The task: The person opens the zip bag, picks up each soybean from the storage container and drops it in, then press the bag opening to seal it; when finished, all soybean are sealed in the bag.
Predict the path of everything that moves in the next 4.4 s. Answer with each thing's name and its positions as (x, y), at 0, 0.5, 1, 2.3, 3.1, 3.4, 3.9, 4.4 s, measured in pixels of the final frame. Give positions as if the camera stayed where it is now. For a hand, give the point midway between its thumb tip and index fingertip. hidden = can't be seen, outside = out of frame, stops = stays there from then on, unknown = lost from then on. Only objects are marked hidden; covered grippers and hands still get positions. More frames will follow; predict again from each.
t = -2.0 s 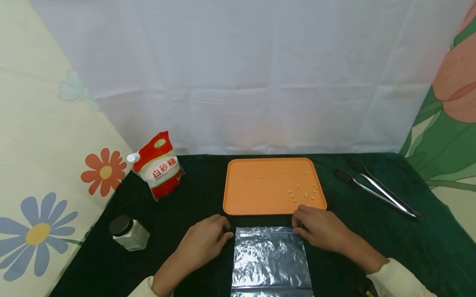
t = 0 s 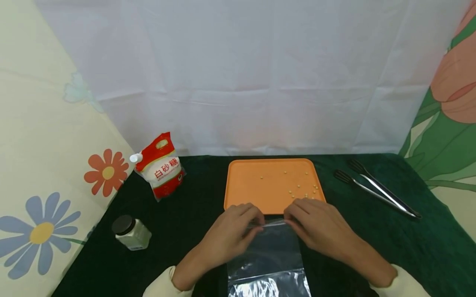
clear zip bag: (268, 262) (267, 264) (267, 265) (264, 262) (263, 265) (262, 265) (257, 268) (254, 270)
left hand: (248, 226) (249, 231) (250, 232) (241, 218) (247, 223) (247, 221) (246, 225) (249, 226)
right hand: (271, 220) (258, 225) (258, 228) (265, 212) (260, 216) (258, 216) (256, 218) (254, 223)

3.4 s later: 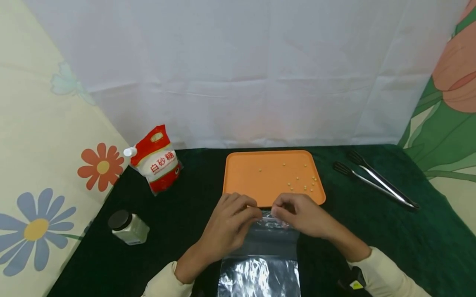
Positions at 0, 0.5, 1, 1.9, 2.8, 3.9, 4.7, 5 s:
left hand: (245, 216) (244, 219) (247, 220) (248, 232) (236, 216) (233, 216) (223, 209) (224, 212)
right hand: (256, 210) (254, 212) (252, 218) (262, 203) (258, 215) (274, 215) (280, 206) (277, 207)

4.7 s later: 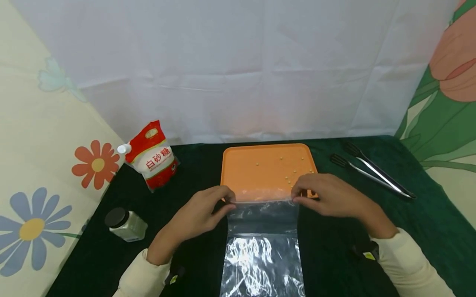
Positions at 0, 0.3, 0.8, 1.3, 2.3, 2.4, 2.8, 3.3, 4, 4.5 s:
yellow soybean: hidden hidden hidden hidden (307, 181) (307, 181) (307, 183) (289, 180) (274, 199) (271, 210)
left hand: (220, 205) (221, 207) (222, 210) (222, 212) (223, 215) (223, 215) (223, 211) stops
right hand: (277, 201) (274, 202) (274, 205) (281, 194) (292, 181) (292, 181) (292, 181) (277, 180) (262, 196) (285, 176)

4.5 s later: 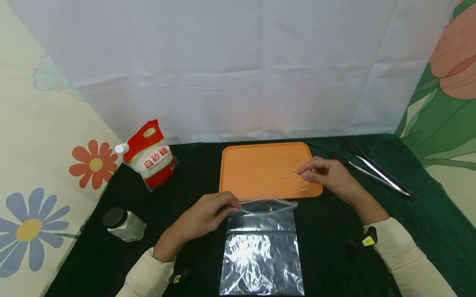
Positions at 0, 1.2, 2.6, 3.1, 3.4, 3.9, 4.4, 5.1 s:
yellow soybean: (310, 192) (309, 191) (278, 200) (263, 211) stops
yellow soybean: (305, 189) (305, 189) (305, 189) (305, 189) (305, 189) (304, 189) (300, 181) (280, 194)
right hand: (284, 175) (293, 189) (269, 196) (289, 176) (288, 186) (288, 190) (284, 181) (267, 193)

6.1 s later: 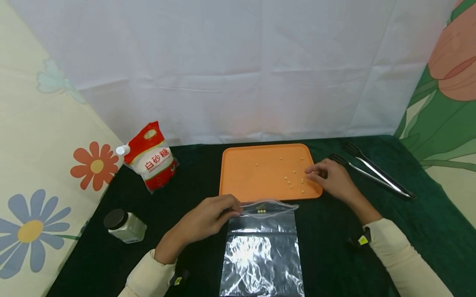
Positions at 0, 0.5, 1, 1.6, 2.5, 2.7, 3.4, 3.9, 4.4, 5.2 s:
yellow soybean: hidden (309, 175) (309, 177) (290, 184) (269, 212) stops
yellow soybean: (302, 182) (302, 182) (302, 182) (302, 182) (302, 182) (302, 182) (302, 182) (302, 182) (293, 176) (277, 202)
right hand: (291, 174) (294, 176) (294, 177) (276, 183) (269, 193) (277, 179) (286, 180) (286, 180) (279, 177) (266, 196)

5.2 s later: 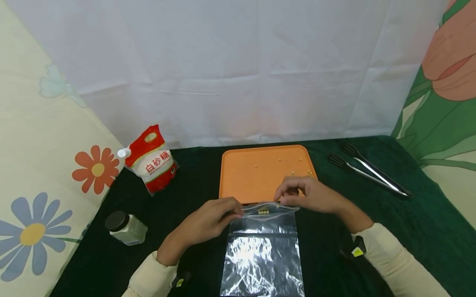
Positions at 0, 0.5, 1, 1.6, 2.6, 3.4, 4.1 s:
yellow soybean: (277, 202) (271, 212) stops
yellow soybean: (302, 192) (302, 192) (299, 191) (298, 182) (278, 201) (274, 212) (274, 212)
right hand: (265, 196) (284, 181) (284, 191) (282, 181) (265, 199) (277, 181) (273, 186)

